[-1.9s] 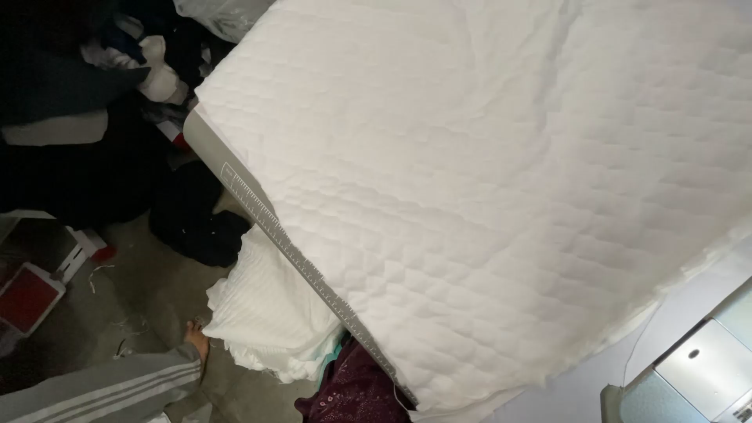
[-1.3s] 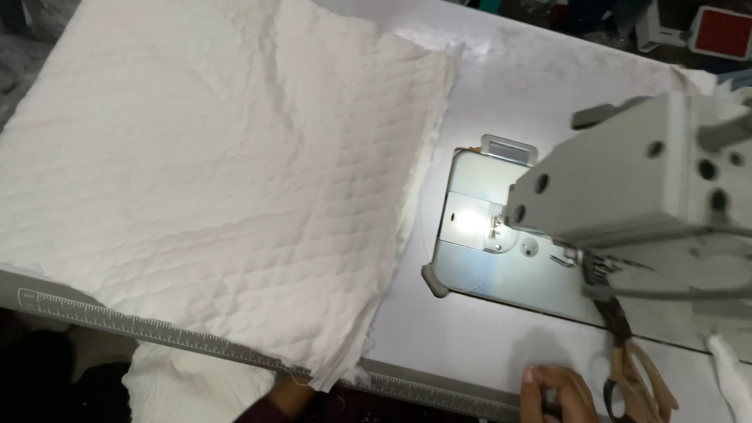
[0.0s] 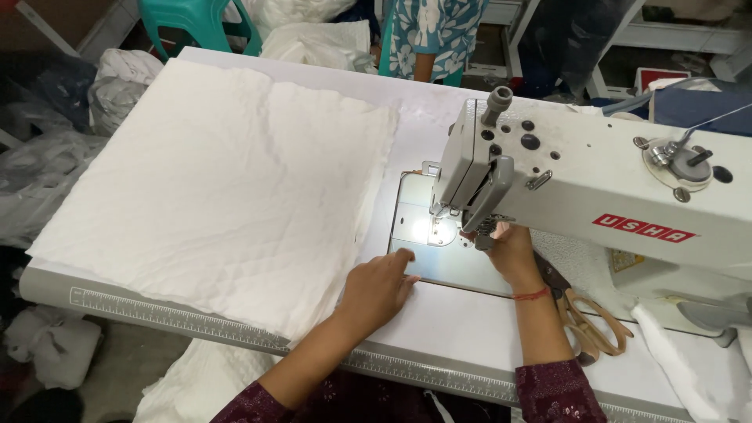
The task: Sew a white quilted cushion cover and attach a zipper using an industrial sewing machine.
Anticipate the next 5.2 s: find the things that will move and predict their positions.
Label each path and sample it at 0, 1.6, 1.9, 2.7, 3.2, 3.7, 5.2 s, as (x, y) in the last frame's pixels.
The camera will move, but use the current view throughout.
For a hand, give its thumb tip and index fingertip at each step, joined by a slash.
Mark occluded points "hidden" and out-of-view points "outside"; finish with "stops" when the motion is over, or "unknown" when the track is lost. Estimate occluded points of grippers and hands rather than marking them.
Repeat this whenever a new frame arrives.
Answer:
white quilted cushion cover with zipper: (229, 194) (216, 199) (224, 207) (209, 233) (212, 230) (220, 231) (272, 215)
large tailor's scissors: (566, 303) (566, 303) (566, 283) (447, 310) (391, 323) (446, 351) (571, 295)
left hand: (416, 276)/(407, 262) (381, 247)/(377, 225) (365, 253)/(365, 212) (377, 261)/(372, 213) (377, 265)/(378, 215) (382, 265)/(379, 217) (451, 264)/(446, 218)
right hand: (476, 227)/(478, 204) (464, 267)/(471, 268) (560, 310)/(568, 298) unknown

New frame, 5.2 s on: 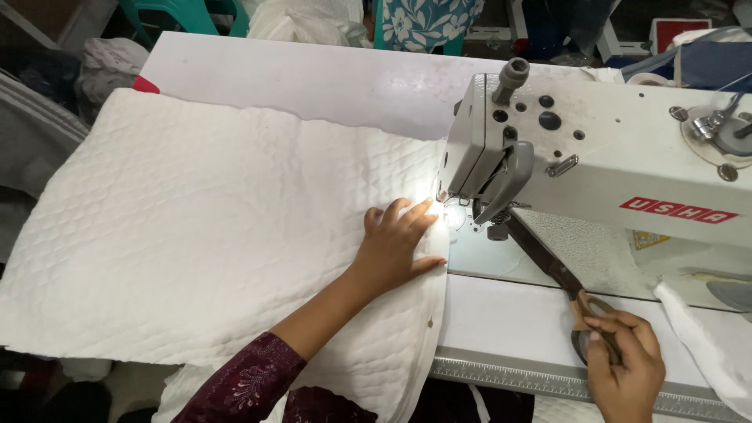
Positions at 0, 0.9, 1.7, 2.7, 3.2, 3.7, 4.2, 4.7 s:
white quilted cushion cover with zipper: (235, 241) (242, 245) (228, 251) (232, 267) (234, 274) (231, 276) (234, 269) (228, 274)
large tailor's scissors: (572, 290) (576, 287) (557, 308) stops
left hand: (442, 268)/(434, 220) (443, 266)/(433, 221) (430, 363)/(430, 307) outside outside outside outside outside
right hand: (591, 336)/(593, 321) (596, 327)/(595, 319) outside/(418, 411) outside outside outside (416, 360)/(413, 354) (391, 385)/(375, 360)

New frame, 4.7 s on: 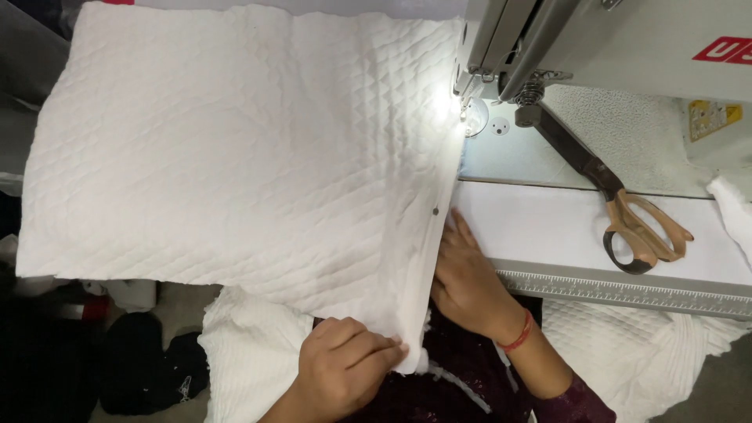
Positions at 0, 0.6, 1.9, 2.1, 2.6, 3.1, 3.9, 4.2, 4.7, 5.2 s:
white quilted cushion cover with zipper: (247, 159) (246, 152) (241, 158) (238, 151) (245, 144) (251, 110) (262, 83) (278, 83) (265, 90) (246, 87)
left hand: (389, 355)/(396, 347) (374, 352)/(390, 341) (404, 356)/(404, 353) (409, 343)/(415, 335) (425, 239)/(425, 232) (433, 187)/(428, 179) (435, 157)/(435, 150) (441, 204)/(442, 206) (429, 218)/(441, 204) (417, 224)/(437, 206)
right hand: (431, 267)/(412, 244) (477, 173)/(455, 165) (451, 262)/(440, 254) (456, 266)/(445, 256) (465, 264)/(456, 253) (464, 197)/(460, 192) (478, 186)/(473, 168) (380, 253)/(377, 227) (425, 292)/(417, 275) (470, 227)/(453, 194)

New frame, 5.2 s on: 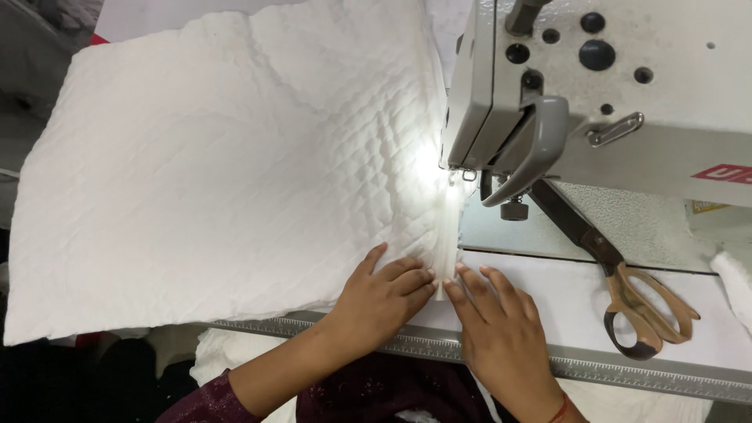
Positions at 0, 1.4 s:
left hand: (412, 303)/(434, 283) (430, 176)/(442, 166)
right hand: (467, 313)/(448, 280) (624, 327)/(636, 279)

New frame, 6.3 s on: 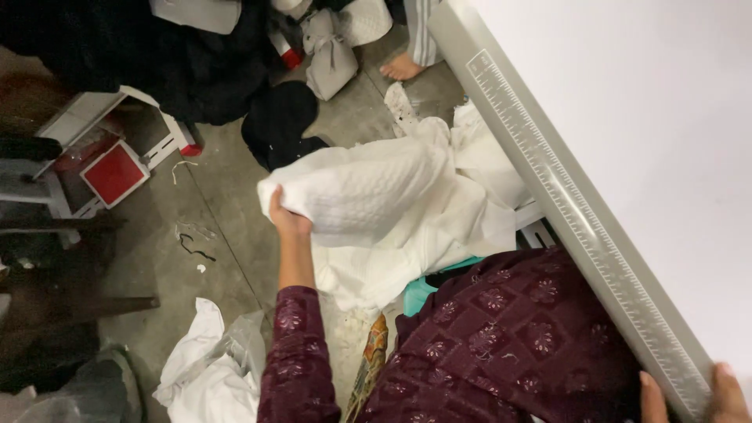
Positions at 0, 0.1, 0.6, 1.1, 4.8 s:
white quilted fabric panel: (358, 190) (326, 179) outside outside outside
left hand: (277, 182)/(285, 172) (248, 144)/(258, 132) (562, 183)/(597, 152) (589, 8)/(571, 2) (609, 386)/(610, 390)
right hand: (666, 382)/(726, 367) (652, 380)/(715, 368) (641, 375)/(691, 365) outside unknown

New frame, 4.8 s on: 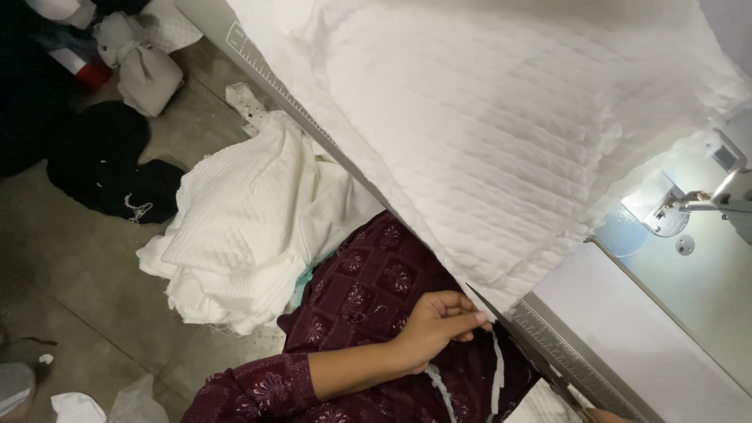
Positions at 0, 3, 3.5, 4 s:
white quilted fabric panel: (493, 129) (493, 129) (493, 129) (487, 41)
thin white fabric trimming: (484, 311) (412, 259) (398, 241) hidden
left hand: (480, 313)/(482, 316) (414, 268)/(406, 269) (399, 246)/(390, 243) (556, 253)/(569, 221)

